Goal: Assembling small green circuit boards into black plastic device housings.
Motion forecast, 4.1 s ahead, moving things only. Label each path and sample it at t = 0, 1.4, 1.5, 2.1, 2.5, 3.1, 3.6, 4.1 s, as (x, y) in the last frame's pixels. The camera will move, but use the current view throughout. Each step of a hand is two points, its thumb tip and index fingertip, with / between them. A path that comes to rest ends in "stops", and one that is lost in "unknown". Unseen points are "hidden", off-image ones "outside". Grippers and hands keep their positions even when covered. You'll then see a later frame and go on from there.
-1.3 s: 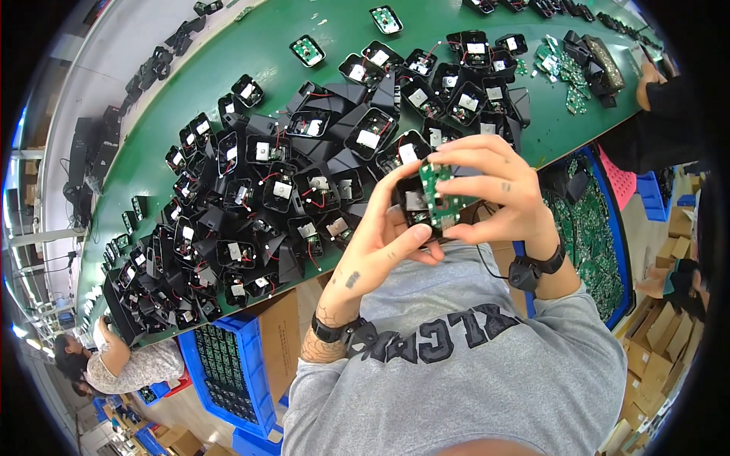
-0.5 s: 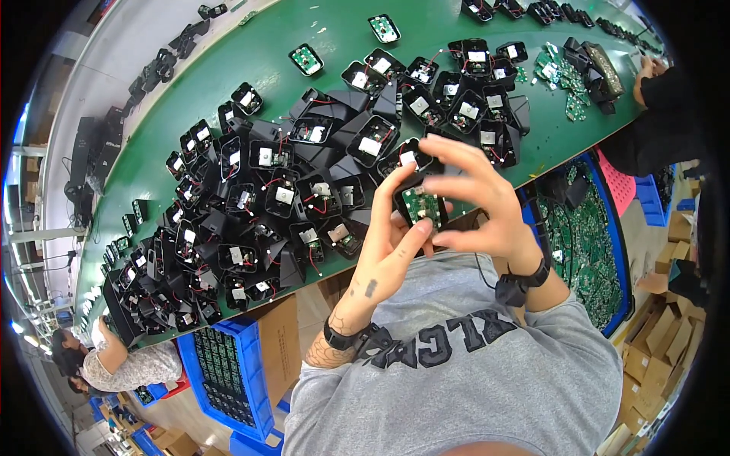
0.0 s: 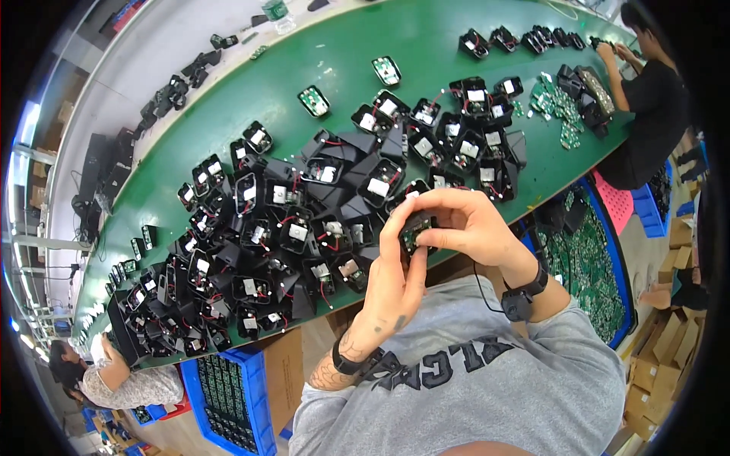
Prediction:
black plastic housing: (417, 231) (411, 66) stops
green circuit board: (419, 231) (411, 66) stops
black plastic housing: (188, 196) (177, 196) (172, 195) (321, 303) (335, 290) (329, 246) (289, 279) (273, 265)
green circuit board: hidden (514, 105) (512, 103) (518, 120) (528, 108) (564, 122) (552, 172) (375, 269)
left hand: (419, 249)/(398, 200) (176, 196)/(172, 185) (170, 195)/(167, 186) (321, 302)/(305, 264) (342, 287)/(329, 253) (333, 257)/(301, 207) (300, 288)/(275, 236) (308, 276)/(262, 217)
right hand: (423, 243)/(408, 208) (520, 108)/(520, 99) (518, 111)/(517, 101) (532, 151)/(537, 145) (529, 119)/(536, 107) (557, 133)/(564, 132) (547, 182)/(547, 156) (397, 298)/(399, 215)

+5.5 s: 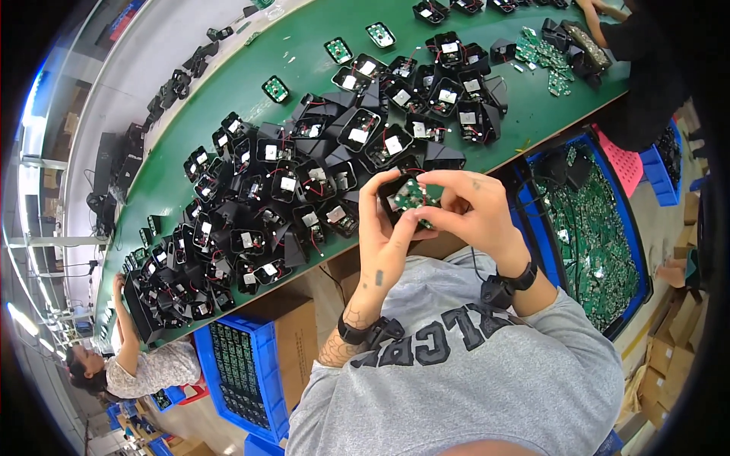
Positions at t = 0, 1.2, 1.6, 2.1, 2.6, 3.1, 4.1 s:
black plastic housing: (399, 201) (368, 180) (369, 181) (380, 189) (372, 171) (387, 176) (392, 170)
green circuit board: (419, 198) (394, 171) (395, 172) (391, 165) (387, 161) (408, 185) (391, 168)
left hand: (413, 209)/(393, 171) (395, 186)/(368, 157) (397, 184)/(373, 158) (392, 189)/(384, 164) (384, 172)/(363, 141) (391, 172)/(390, 143) (395, 179)/(376, 132)
right hand: (423, 208)/(427, 178) (405, 182)/(408, 178) (403, 181)/(403, 179) (398, 176)/(395, 177) (400, 187)/(394, 152) (430, 205)/(407, 167) (407, 201)/(393, 167)

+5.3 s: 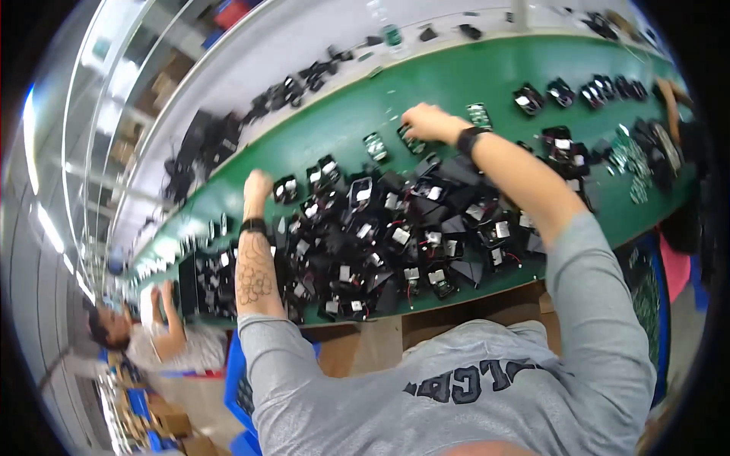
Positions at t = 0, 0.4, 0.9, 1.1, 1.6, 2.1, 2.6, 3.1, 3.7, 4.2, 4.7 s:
black plastic housing: hidden (273, 194) (247, 160) (293, 205) (487, 261) (508, 244) (500, 242) (495, 249) (491, 247) (484, 239) (479, 241)
green circuit board: hidden hidden (622, 167) (614, 164) (603, 220) (583, 221) (516, 256) (506, 251) (499, 247) (499, 242) (495, 249)
left hand: (265, 175)/(263, 177) (270, 192)/(267, 184) (248, 153)/(254, 142) (291, 196)/(297, 168) (478, 247)/(486, 225) (502, 253)/(500, 213) (502, 265)/(500, 223) (506, 272)/(501, 227) (502, 263)/(492, 225) (498, 258)/(496, 225) (493, 258)/(493, 228)
right hand: (410, 136)/(408, 128) (493, 154)/(482, 131) (617, 178)/(625, 162) (611, 175)/(622, 162) (606, 231)/(607, 211) (586, 251)/(592, 213) (514, 288)/(528, 239) (506, 281)/(510, 254) (518, 258)/(516, 252) (514, 253)/(515, 240) (503, 259)/(500, 247)

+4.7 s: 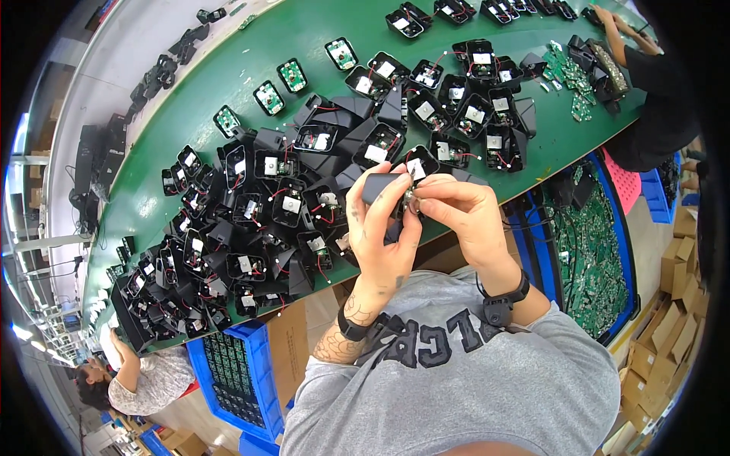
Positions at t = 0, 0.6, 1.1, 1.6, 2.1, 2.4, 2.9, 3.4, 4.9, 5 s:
black plastic housing: (386, 196) (390, 202) (396, 200) (400, 198) (399, 207) (400, 203) (417, 207) (414, 207) (419, 220) (419, 211)
green circuit board: (411, 198) hidden hidden (420, 202) (421, 215) (415, 211) (417, 206) (414, 207) (419, 218) (419, 208)
left hand: (411, 209)/(403, 175) (410, 213)/(419, 186) (409, 218)/(428, 190) (421, 220)/(395, 157) (406, 209)/(402, 169) (409, 215)/(399, 159) (429, 228)/(401, 157) (423, 234)/(396, 160) (411, 241)/(411, 186) (411, 237)/(403, 176)
right hand: (424, 208)/(417, 194) (424, 211)/(422, 199) (424, 206)/(433, 188) (429, 242)/(422, 191) (424, 245)/(427, 197) (430, 231)/(415, 200) (424, 209)/(414, 168) (435, 229)/(429, 180) (429, 231)/(425, 225) (430, 226)/(428, 219)

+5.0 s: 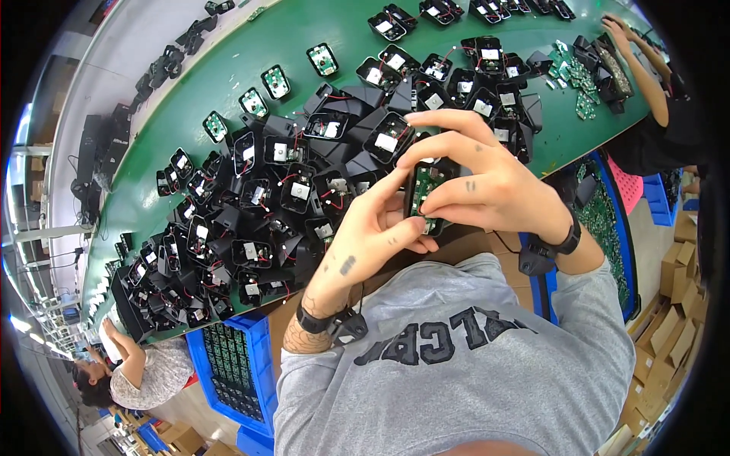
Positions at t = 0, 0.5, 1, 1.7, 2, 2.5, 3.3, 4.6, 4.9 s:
black plastic housing: (429, 196) (417, 186) (410, 186) (417, 202) (413, 215) (416, 215) (412, 200) (372, 186) (332, 45)
green circuit board: (429, 194) (425, 183) (418, 185) (420, 202) (413, 214) (416, 214) (413, 198) (372, 186) (332, 45)
left hand: (421, 223)/(413, 164) (426, 216)/(387, 147) (424, 215)/(368, 146) (416, 224)/(385, 159) (417, 237)/(394, 173) (423, 236)/(394, 176) (416, 207)/(398, 167) (344, 207)/(321, 166) (176, 156)/(166, 146)
right hand: (441, 211)/(439, 203) (442, 209)/(439, 197) (433, 199)/(437, 186) (433, 206)/(428, 166) (422, 225)/(396, 173) (420, 221)/(398, 178) (407, 201)/(392, 167) (370, 168)/(348, 148) (324, 40)/(321, 30)

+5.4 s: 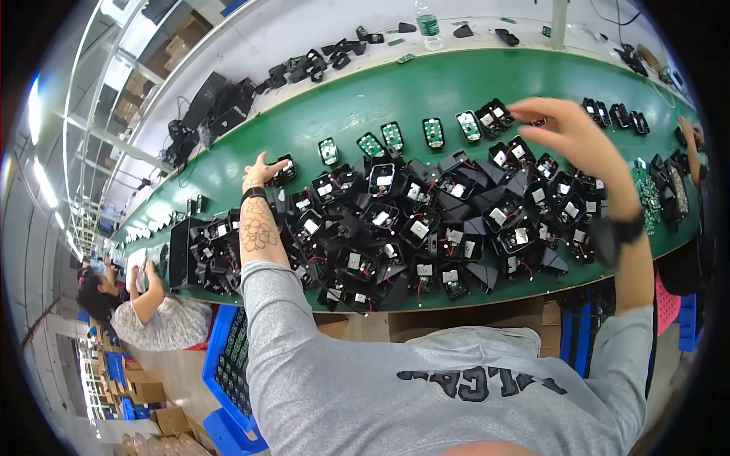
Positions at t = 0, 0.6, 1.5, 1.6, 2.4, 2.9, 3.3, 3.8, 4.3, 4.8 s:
pair of black housings: (281, 171) (282, 169) (571, 183) (567, 182) (559, 175) stops
black plastic housing: hidden hidden (617, 229) (626, 248) (530, 275) (531, 244) (522, 253) stops
green circuit board: hidden hidden hidden hidden (649, 226) (587, 248) (549, 256) (530, 260) stops
left hand: (289, 163)/(264, 152) (291, 166)/(282, 168) (567, 218)/(586, 201) (562, 214)/(581, 195) (529, 251)/(531, 237) (541, 269)/(526, 220) (537, 282)/(528, 238) (533, 277)/(525, 232) (531, 269)/(521, 227) (522, 271)/(523, 229)
right hand: (532, 134)/(519, 109) (659, 264)/(656, 251) (614, 221)/(616, 207) (637, 231)/(636, 222) (643, 231)/(649, 217) (610, 255)/(591, 246) (575, 265)/(545, 254) (541, 283)/(543, 262) (538, 276)/(542, 264) (531, 276)/(532, 277)

